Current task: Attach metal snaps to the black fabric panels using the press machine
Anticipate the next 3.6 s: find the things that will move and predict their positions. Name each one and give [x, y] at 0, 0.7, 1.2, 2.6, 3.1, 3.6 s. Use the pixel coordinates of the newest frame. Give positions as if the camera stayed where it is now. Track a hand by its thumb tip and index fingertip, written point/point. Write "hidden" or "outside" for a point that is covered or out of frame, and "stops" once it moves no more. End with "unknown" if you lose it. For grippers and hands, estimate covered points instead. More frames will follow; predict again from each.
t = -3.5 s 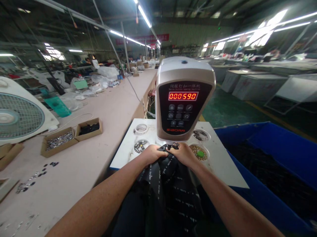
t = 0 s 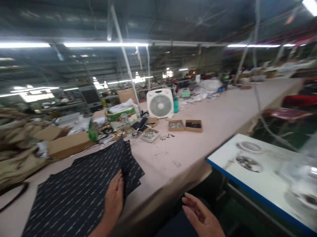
black printed fabric panel: [87, 191] [154, 217] [169, 228] [172, 232] [170, 231] [162, 228]
left hand: [124, 179]/[125, 173] [140, 183]/[132, 157] [166, 188]/[169, 187] [171, 212]/[174, 208] [172, 210]/[177, 204] [165, 204]/[171, 206]
right hand: [187, 207]/[183, 195] [193, 204]/[185, 198] [204, 226]/[207, 181] [182, 200]/[177, 199] [179, 197]/[173, 193] [172, 200]/[169, 199]

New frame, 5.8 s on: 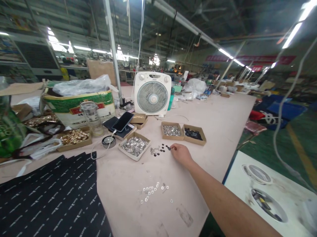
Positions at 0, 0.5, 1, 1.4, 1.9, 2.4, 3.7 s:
right hand: [174, 149]/[170, 149] [181, 154]/[179, 155] outside unknown

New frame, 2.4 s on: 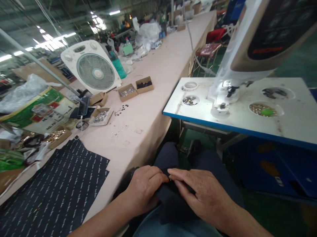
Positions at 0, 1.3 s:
black printed fabric panel: [169, 199] [165, 187]
left hand: [159, 187]/[168, 183] [174, 197]/[170, 192]

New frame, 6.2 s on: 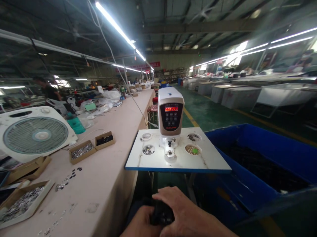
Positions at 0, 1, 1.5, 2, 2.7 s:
black printed fabric panel: [161, 214] [171, 180] [170, 175] stops
left hand: [171, 224]/[167, 226] [172, 156]/[171, 158] [170, 152]/[168, 153] [170, 152]/[169, 153] [169, 151]/[167, 151]
right hand: outside/[155, 195] [173, 153]/[174, 158] [172, 150]/[173, 152] [173, 149]/[171, 151] [172, 149]/[169, 149]

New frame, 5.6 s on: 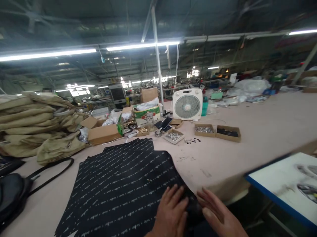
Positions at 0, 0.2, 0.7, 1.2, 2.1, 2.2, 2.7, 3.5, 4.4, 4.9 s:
black printed fabric panel: [136, 194] [158, 203] [201, 231] [202, 234] [201, 223] [197, 225] [197, 227] [194, 214] hidden hidden
left hand: [185, 213]/[190, 198] outside/[215, 229] [192, 197]/[191, 180] [219, 216]/[214, 206] [221, 209]/[220, 212] [220, 222]/[220, 220] [211, 223]/[211, 223] [208, 212]/[206, 211] unknown

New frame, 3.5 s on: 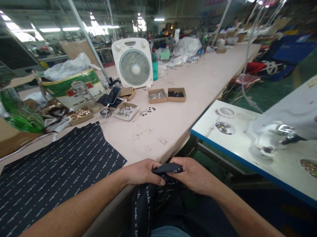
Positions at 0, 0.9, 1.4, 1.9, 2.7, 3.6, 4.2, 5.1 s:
black printed fabric panel: [154, 194] hidden hidden [183, 175] outside outside outside [200, 235]
small dark metal snap: hidden hidden [154, 107] [161, 126] [194, 215] [199, 223] hidden hidden
right hand: [168, 171]/[173, 176] [157, 117]/[157, 118] [157, 109]/[156, 111] [163, 131]/[165, 133] [198, 218]/[197, 218] [203, 227]/[196, 214] outside/[200, 209] [205, 235]/[193, 204]

